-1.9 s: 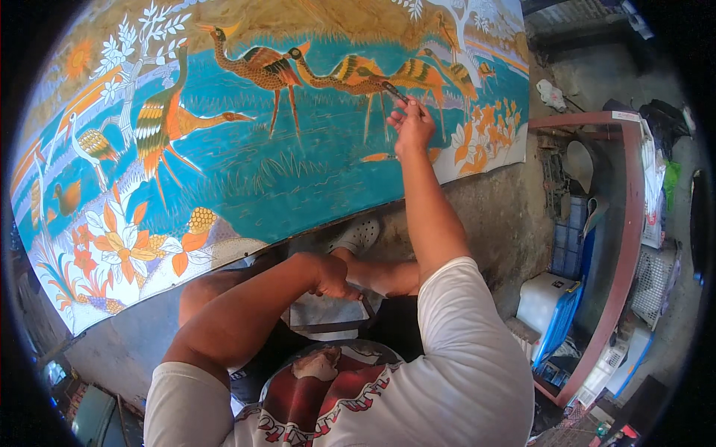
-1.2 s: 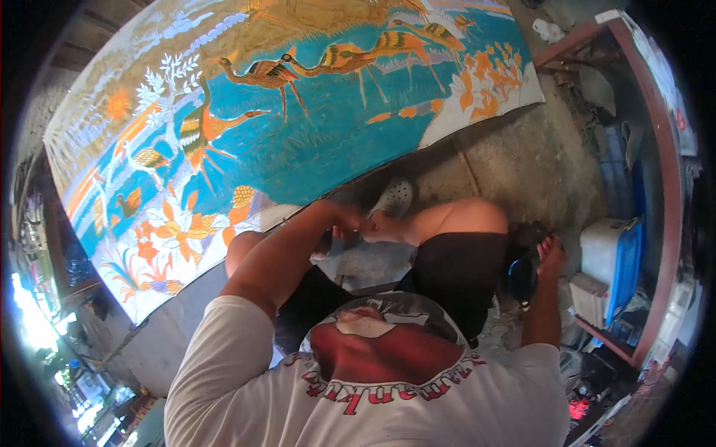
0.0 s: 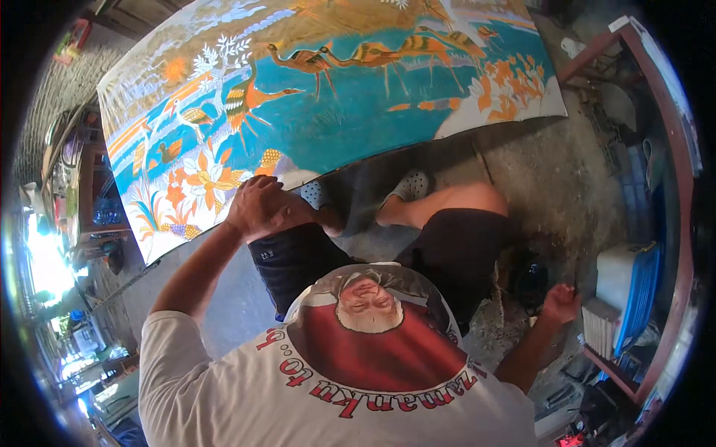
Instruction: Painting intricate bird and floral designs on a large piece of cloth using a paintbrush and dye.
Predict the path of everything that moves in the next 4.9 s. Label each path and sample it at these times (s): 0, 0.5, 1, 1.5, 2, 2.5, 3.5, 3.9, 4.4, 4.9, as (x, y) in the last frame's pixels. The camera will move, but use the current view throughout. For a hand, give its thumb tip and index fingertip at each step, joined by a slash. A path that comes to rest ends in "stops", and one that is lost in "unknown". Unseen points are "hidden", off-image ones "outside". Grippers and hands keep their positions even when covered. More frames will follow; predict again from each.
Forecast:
dark thin paintbrush: (577, 279) (482, 65) (411, 63) (413, 63) (413, 64) (413, 63) (402, 57) (399, 57) (408, 57) (398, 57)
right hand: (579, 293)/(575, 287) (512, 86)/(500, 75) (421, 64)/(418, 62) (420, 65)/(417, 63) (422, 66)/(419, 64) (421, 66)/(419, 63) (409, 57)/(408, 56) (404, 58)/(403, 56) (415, 59)/(414, 57) (404, 58)/(403, 57)

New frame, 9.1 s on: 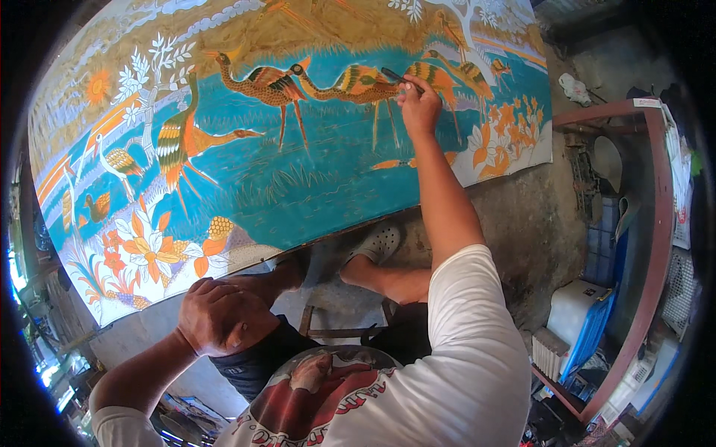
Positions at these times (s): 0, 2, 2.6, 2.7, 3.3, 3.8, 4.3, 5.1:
dark thin paintbrush: (398, 78) hidden (557, 249) (536, 203) (403, 87) (402, 79) (391, 83) (392, 83)
left hand: (247, 328)/(246, 297) (244, 301)/(226, 286) (351, 313)/(324, 299) (369, 309)/(340, 300) (377, 303)/(340, 298) stops
right hand: (407, 84)/(404, 78) (500, 345)/(498, 338) (569, 268)/(564, 259) (557, 224)/(547, 211) (430, 93)/(420, 88) (420, 83)/(416, 77) (401, 87)/(399, 79) (401, 87)/(399, 79)

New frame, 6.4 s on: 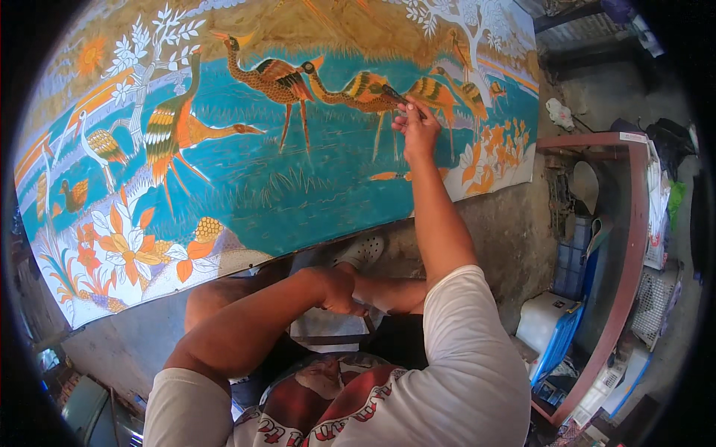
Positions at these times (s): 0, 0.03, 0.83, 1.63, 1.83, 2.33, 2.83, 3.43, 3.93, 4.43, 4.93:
dark thin paintbrush: (399, 98) (399, 97) (403, 91) (399, 95) (405, 90) (404, 90) (406, 89) (402, 90) (403, 90) (407, 97) (490, 230)
left hand: (370, 316)/(328, 306) (369, 316)/(328, 306) (368, 316)/(327, 307) (367, 316)/(327, 306) (367, 316)/(327, 306) (368, 317)/(328, 306) (364, 319)/(330, 306) (367, 315)/(328, 304) (364, 317)/(330, 305) (363, 317)/(328, 306) (355, 295)/(328, 290)
right hand: (410, 104)/(408, 96) (410, 104)/(409, 96) (410, 99)/(409, 90) (409, 102)/(408, 92) (412, 99)/(410, 89) (413, 101)/(410, 90) (417, 96)/(414, 87) (413, 95)/(408, 87) (415, 96)/(411, 88) (421, 105)/(416, 97) (506, 239)/(497, 231)

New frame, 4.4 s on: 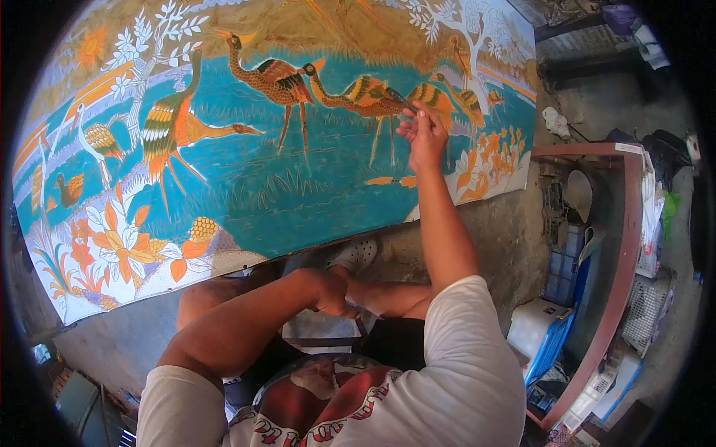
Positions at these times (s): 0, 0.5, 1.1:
dark thin paintbrush: (406, 103) (483, 237) hidden
left hand: (356, 320)/(322, 308) (348, 298)/(322, 293) (294, 308)/(298, 294)
right hand: (420, 111)/(415, 103) (500, 246)/(490, 237) (468, 348)/(465, 342)

